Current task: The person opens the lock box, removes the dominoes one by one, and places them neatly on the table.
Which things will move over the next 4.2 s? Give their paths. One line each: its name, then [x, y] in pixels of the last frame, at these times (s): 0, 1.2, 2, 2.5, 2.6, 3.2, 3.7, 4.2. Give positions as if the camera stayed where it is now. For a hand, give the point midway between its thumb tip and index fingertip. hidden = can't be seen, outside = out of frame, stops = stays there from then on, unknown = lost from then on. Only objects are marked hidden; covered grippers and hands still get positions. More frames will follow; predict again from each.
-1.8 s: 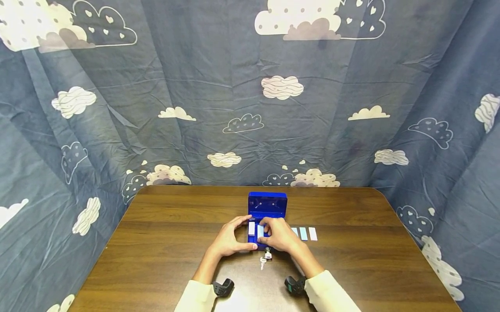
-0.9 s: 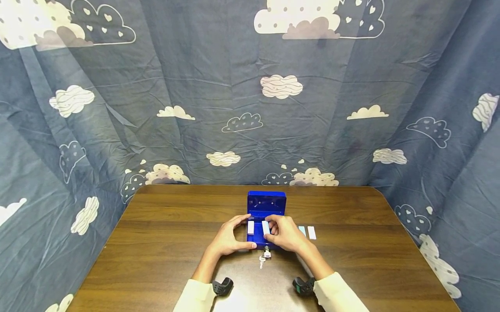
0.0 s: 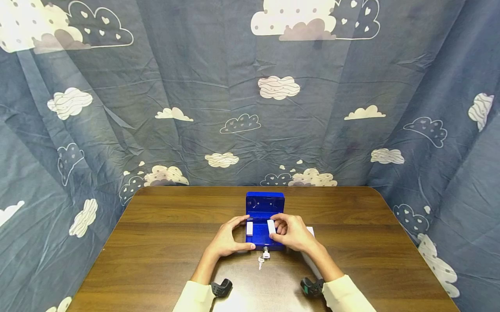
light blue domino: [271, 226] [294, 226] [309, 227] [317, 230] [318, 230] stops
right hand: [277, 227] [299, 226] [314, 228] [322, 230] [323, 230] stops

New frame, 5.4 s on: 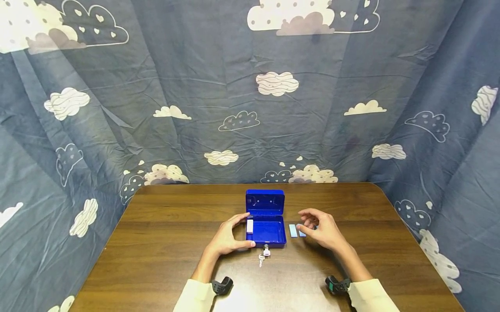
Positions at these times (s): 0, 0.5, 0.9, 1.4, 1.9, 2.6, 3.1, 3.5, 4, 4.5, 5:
right hand: [305, 220] [289, 219] [277, 219] [262, 221] [259, 224] [256, 227] [256, 228] [257, 228] [258, 227] [259, 227] [262, 226]

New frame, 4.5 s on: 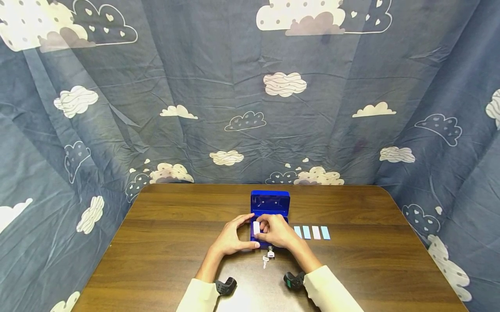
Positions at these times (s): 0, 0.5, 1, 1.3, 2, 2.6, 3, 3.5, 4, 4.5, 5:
pale pink domino: [256, 227] [260, 226] [267, 225] [273, 225] [288, 225] [303, 226] [316, 227] [327, 228] [332, 230] stops
right hand: [263, 229] [267, 228] [274, 227] [279, 227] [294, 226] [309, 228] [322, 228] [332, 228] [337, 230] stops

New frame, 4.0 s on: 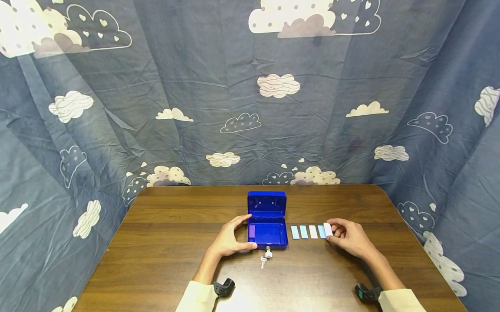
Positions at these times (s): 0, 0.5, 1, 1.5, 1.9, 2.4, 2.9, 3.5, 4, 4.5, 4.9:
right hand: [333, 229] [336, 230] [336, 230] [336, 229] [336, 230] [336, 227] [324, 222] [310, 221] [293, 218] [284, 217] [278, 219]

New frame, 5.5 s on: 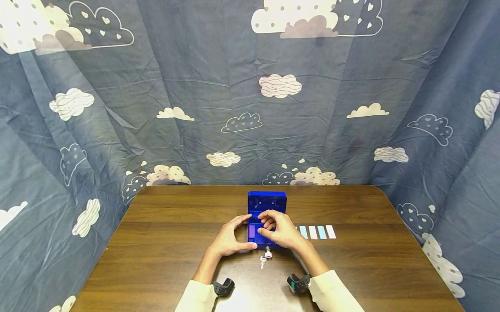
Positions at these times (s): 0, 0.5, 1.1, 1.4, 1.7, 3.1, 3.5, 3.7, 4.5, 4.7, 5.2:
purple domino: [252, 231] [252, 231] [252, 230] [252, 230] [252, 230] [268, 227] [275, 224] [279, 224] [294, 222] [298, 222] [310, 223]
right hand: [266, 224] [261, 226] [258, 229] [258, 230] [258, 232] [274, 227] [281, 225] [285, 224] [300, 223] [303, 223] [314, 223]

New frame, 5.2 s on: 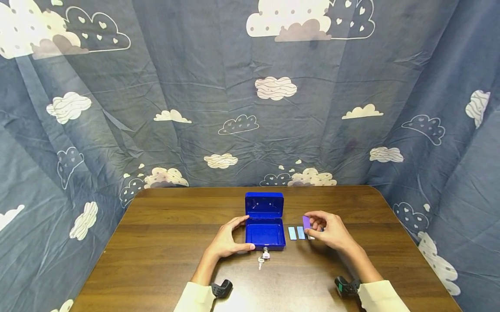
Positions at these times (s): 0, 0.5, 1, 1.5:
purple domino: [306, 223] [318, 224] [327, 229] [335, 230]
right hand: [311, 223] [322, 224] [332, 228] [339, 228]

